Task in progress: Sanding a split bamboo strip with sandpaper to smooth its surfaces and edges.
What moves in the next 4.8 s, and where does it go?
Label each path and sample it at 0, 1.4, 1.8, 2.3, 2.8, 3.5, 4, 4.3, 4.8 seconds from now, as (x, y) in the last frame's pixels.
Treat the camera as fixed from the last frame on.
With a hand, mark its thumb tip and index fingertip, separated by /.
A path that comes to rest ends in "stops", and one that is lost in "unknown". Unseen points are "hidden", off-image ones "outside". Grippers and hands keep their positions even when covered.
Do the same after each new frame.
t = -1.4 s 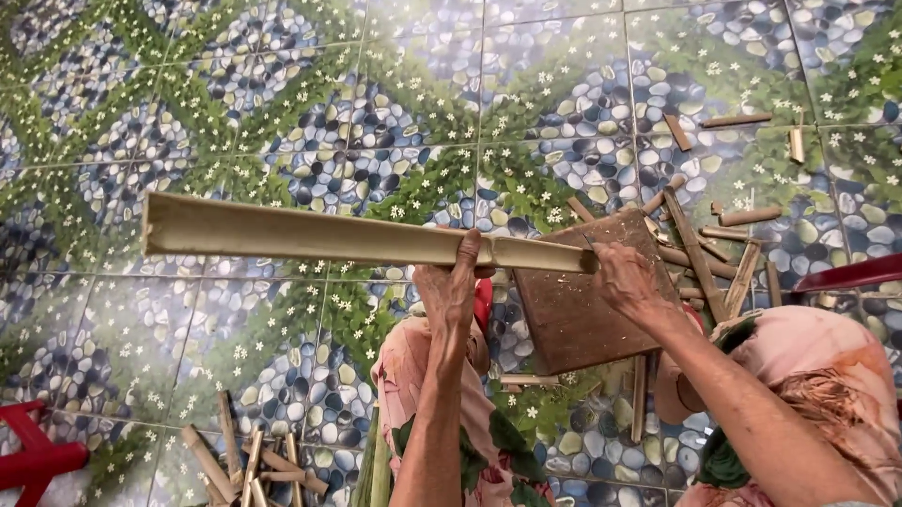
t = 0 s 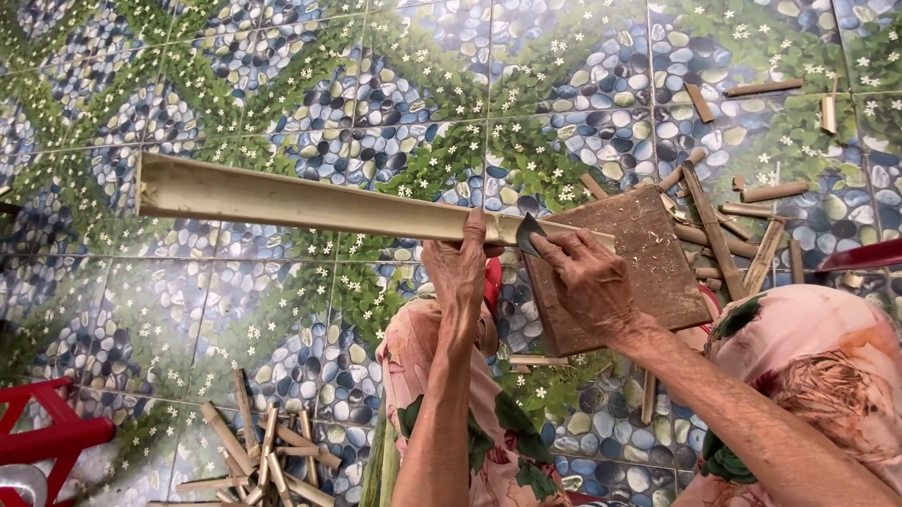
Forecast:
long split bamboo strip: (378, 213) (376, 209) (377, 210) (376, 207) (375, 204) (371, 200) (367, 198) stops
dark folded sandpaper piece: (530, 235) (519, 231) (530, 233) (524, 230) (522, 224) (520, 225) (524, 220) (522, 221) (563, 227)
right hand: (560, 257)/(532, 239) (557, 251)/(524, 235) (566, 253)/(530, 236) (561, 256)/(523, 236) (555, 252)/(519, 227) (551, 252)/(514, 230) (555, 251)/(519, 224) (557, 252)/(520, 228) (591, 249)/(561, 223)

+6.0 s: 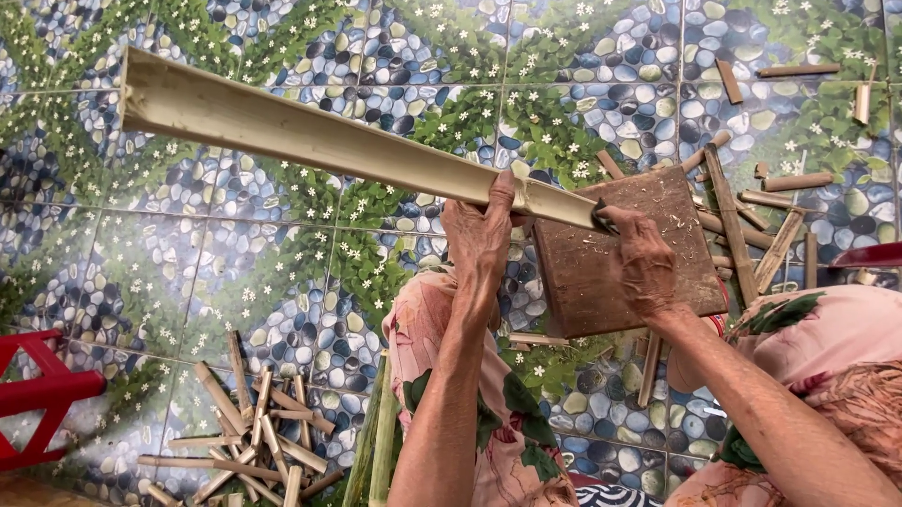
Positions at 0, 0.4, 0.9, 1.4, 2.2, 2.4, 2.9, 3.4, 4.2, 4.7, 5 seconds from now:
dark folded sandpaper piece: (602, 215) (619, 216) (554, 201) (550, 200) (543, 193) (542, 195) (546, 197) stops
right hand: (622, 244)/(604, 213) (636, 248)/(620, 213) (588, 236)/(556, 204) (583, 231)/(549, 206) (576, 226)/(541, 196) (575, 231)/(538, 202) (580, 231)/(547, 206) (576, 224)/(542, 200) (583, 229)/(548, 204) stops

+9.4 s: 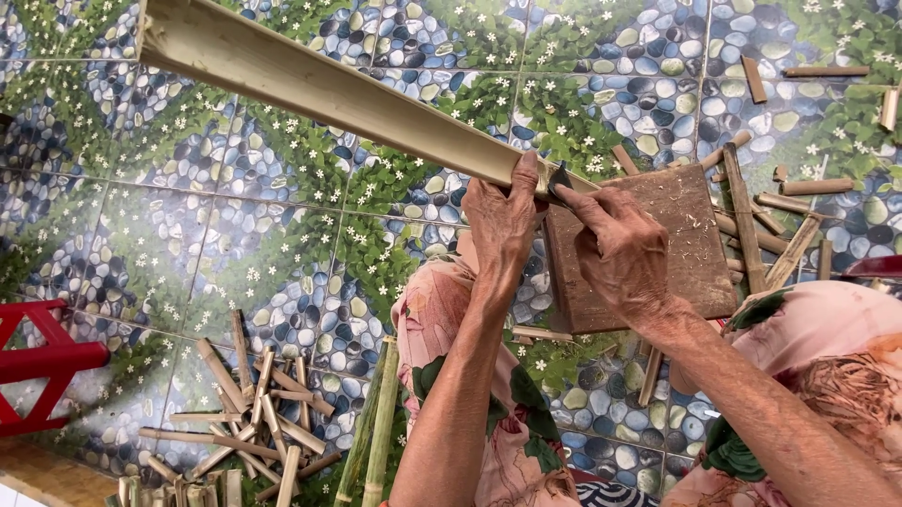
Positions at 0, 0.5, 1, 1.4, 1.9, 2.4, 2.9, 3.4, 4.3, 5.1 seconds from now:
long split bamboo strip: (396, 121) (399, 120) (400, 125) (395, 119) (393, 126) (391, 126) (391, 128) (390, 126) (379, 116) (385, 115)
dark folded sandpaper piece: (558, 184) (559, 183) (557, 185) (557, 181) (568, 195) (582, 198) (601, 205) (632, 224) (628, 217) (647, 221)
left hand: (531, 153)/(524, 171) (532, 156)/(522, 171) (532, 153)/(522, 168) (531, 152)/(523, 169) (525, 153)/(517, 171) (527, 153)/(518, 170) (518, 153)/(512, 172) stops
right hand: (592, 222)/(557, 190) (594, 217)/(559, 189) (592, 219)/(557, 187) (586, 217)/(556, 184) (597, 226)/(566, 192) (610, 229)/(582, 198) (628, 234)/(603, 204) (645, 245)/(630, 220) (639, 246)/(620, 206) (651, 245)/(646, 211)

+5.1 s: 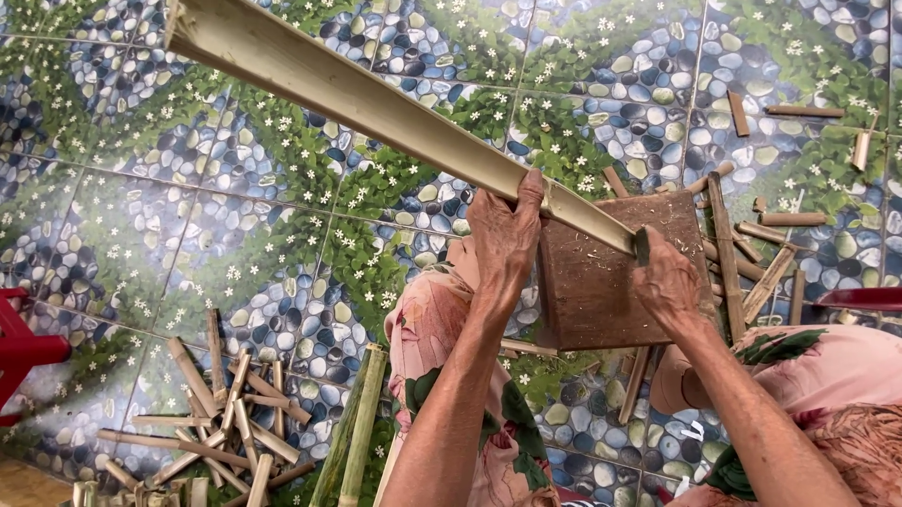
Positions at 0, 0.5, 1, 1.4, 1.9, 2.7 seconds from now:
long split bamboo strip: (404, 125) (400, 122) (394, 113) (393, 109) (396, 113) (401, 112)
right hand: (644, 270)/(640, 236) (640, 271)/(625, 241) (635, 269)/(620, 236) (636, 268)/(626, 241) (644, 271)/(631, 244) (638, 266)/(630, 249)

